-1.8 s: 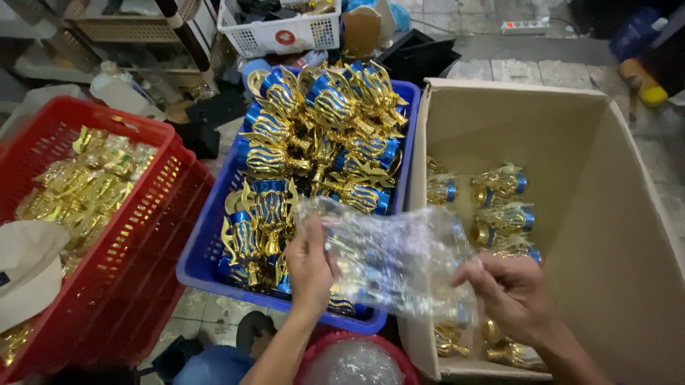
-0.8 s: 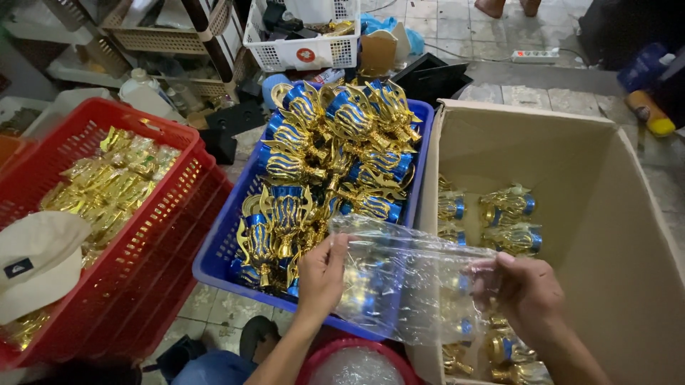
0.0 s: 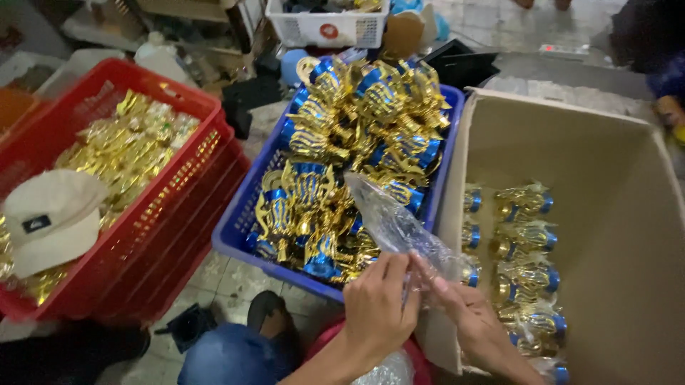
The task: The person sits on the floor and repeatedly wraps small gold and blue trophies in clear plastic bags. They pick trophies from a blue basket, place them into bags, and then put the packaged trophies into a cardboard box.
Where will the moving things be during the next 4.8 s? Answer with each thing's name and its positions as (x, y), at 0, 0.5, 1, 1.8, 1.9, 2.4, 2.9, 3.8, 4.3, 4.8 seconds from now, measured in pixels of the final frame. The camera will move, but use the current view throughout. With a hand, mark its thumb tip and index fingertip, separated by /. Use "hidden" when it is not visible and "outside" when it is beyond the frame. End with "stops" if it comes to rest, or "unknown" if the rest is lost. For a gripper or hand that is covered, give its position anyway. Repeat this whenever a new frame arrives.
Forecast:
clear plastic bag: (405, 235) (407, 265) (200, 162) (184, 162) (184, 158) (196, 173) (148, 167) (197, 167) (119, 209) (122, 217)
gold and blue trophy cup: (307, 191) (307, 191) (307, 191) (332, 172) (333, 149) (234, 150) (105, 172) (144, 158) (154, 156) (143, 164)
left hand: (417, 276)/(409, 271) (389, 259)/(390, 240) (165, 193)/(157, 199) (229, 172)/(215, 147) (246, 161)/(226, 135) (272, 182)/(260, 170) (167, 181)/(119, 177) (201, 171)/(153, 167) (209, 170)/(167, 164) (199, 176)/(167, 175)
right hand: (434, 283)/(412, 262) (483, 236)/(467, 246) (347, 214)/(350, 204) (330, 181)/(333, 154) (331, 160)/(347, 136) (230, 179)/(230, 126) (352, 158)/(352, 162) (279, 190)/(278, 173) (285, 184)/(289, 182) (271, 183)/(283, 194)

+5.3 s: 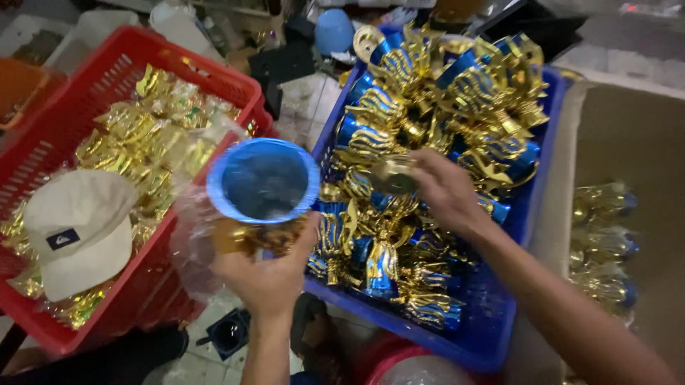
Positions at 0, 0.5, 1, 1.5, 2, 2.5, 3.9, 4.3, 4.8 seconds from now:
clear plastic bag: (198, 219) (493, 243) (542, 273) (545, 267) (538, 269) (494, 254) (518, 273) (525, 281) (561, 285)
gold and blue trophy cup: (263, 203) (553, 300) (612, 348) (621, 341) (615, 332) outside (538, 315) (521, 298) (559, 298)
round gold trophy lid: (394, 174) hidden outside outside outside outside (641, 344) (628, 335) (683, 340)
left hand: (314, 215)/(255, 205) (550, 333)/(549, 268) (592, 371)/(598, 298) (601, 366)/(601, 292) (633, 381)/(592, 300) (502, 258)/(494, 268) (561, 303)/(553, 280) (637, 363)/(626, 331) (654, 376)/outside
right hand: (413, 168)/(403, 170) (623, 376)/(683, 241) outside outside outside outside (511, 323)/(549, 289) (532, 310)/(545, 275) (541, 321)/(631, 261)

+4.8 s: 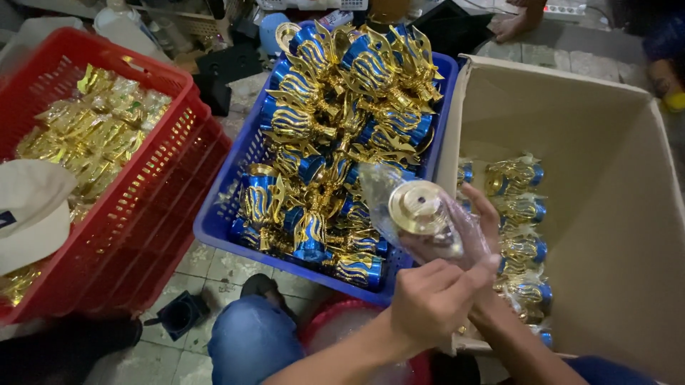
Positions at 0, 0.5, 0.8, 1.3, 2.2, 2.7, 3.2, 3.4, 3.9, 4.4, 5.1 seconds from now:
clear plastic bag: (417, 214) (496, 201) (506, 204) (541, 209) (520, 203) (487, 221) (405, 219) (390, 224) (393, 244) (388, 241) (400, 248)
gold and blue trophy cup: (422, 227) (488, 189) (497, 193) (519, 203) (512, 192) (465, 220) (367, 220) (363, 236) (371, 244) (373, 246) (394, 257)
round gold trophy lid: (418, 204) (549, 169) (555, 165) (559, 163) (571, 163) (471, 186) (368, 200) (371, 203) (377, 209) (381, 207) (396, 213)
left hand: (477, 272)/(493, 255) (453, 266)/(447, 246) (482, 272)/(491, 282) (419, 231)/(419, 245) (471, 277)/(469, 293) (523, 342)/(453, 316) (415, 232)/(403, 241) (373, 204)/(361, 218) (350, 213)/(352, 196) (348, 206)/(364, 197) (327, 221)/(339, 226)
right hand: (411, 248)/(467, 190) (524, 242)/(511, 209) (554, 267)/(530, 202) (553, 205)/(574, 172) (559, 217)/(544, 208) (453, 224)/(503, 202) (417, 232)/(417, 206) (422, 226)/(427, 216) (446, 255)/(431, 238) (438, 245)/(425, 229) (471, 230)/(481, 231)

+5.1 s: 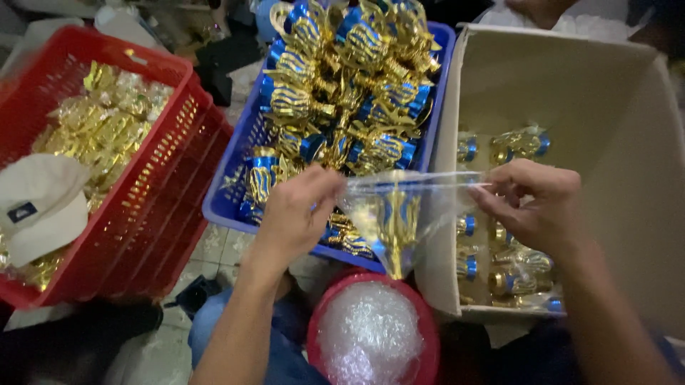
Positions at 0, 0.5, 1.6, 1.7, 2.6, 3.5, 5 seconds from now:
clear plastic bag: (401, 214) (417, 217) (480, 226) (461, 236) (442, 228) (442, 242) (414, 281)
gold and blue trophy cup: (396, 222) (413, 223) (495, 230) (462, 248) hidden (443, 260) (411, 291)
round gold trophy lid: (396, 180) (411, 182) (490, 176) (467, 199) hidden hidden hidden
left hand: (329, 191)/(341, 195) (338, 205)/(351, 209) (401, 184)/(399, 193) (398, 184)/(399, 195) (410, 204)/(425, 228) (443, 202)/(452, 204) (431, 247)/(429, 225)
right hand: (472, 192)/(482, 193) (491, 199)/(505, 199) (585, 147)/(564, 162) (535, 157)/(516, 186) (466, 196)/(450, 218) (441, 221)/(455, 195) (404, 257)/(415, 278)

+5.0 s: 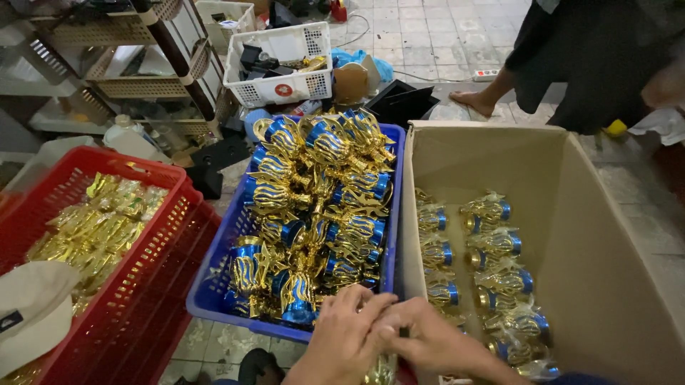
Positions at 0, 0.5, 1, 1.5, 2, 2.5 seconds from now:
clear plastic bag: (382, 358) (390, 330) (395, 324) (389, 317) (381, 301) (387, 314)
gold and blue trophy cup: (380, 369) (389, 344) (394, 338) (389, 330) (381, 311) (389, 328)
round gold trophy lid: hidden (387, 289) (389, 282) (389, 278) (382, 267) (382, 269)
left hand: (391, 321)/(395, 299) (381, 306)/(394, 305) (387, 297)/(386, 306) (384, 290)/(392, 303) (378, 292)/(379, 302) (389, 296)/(390, 294)
right hand: (369, 334)/(385, 355) (387, 310)/(383, 314) (389, 310)/(384, 298) (387, 303)/(377, 288) (386, 299)/(378, 286) (392, 312)/(390, 288)

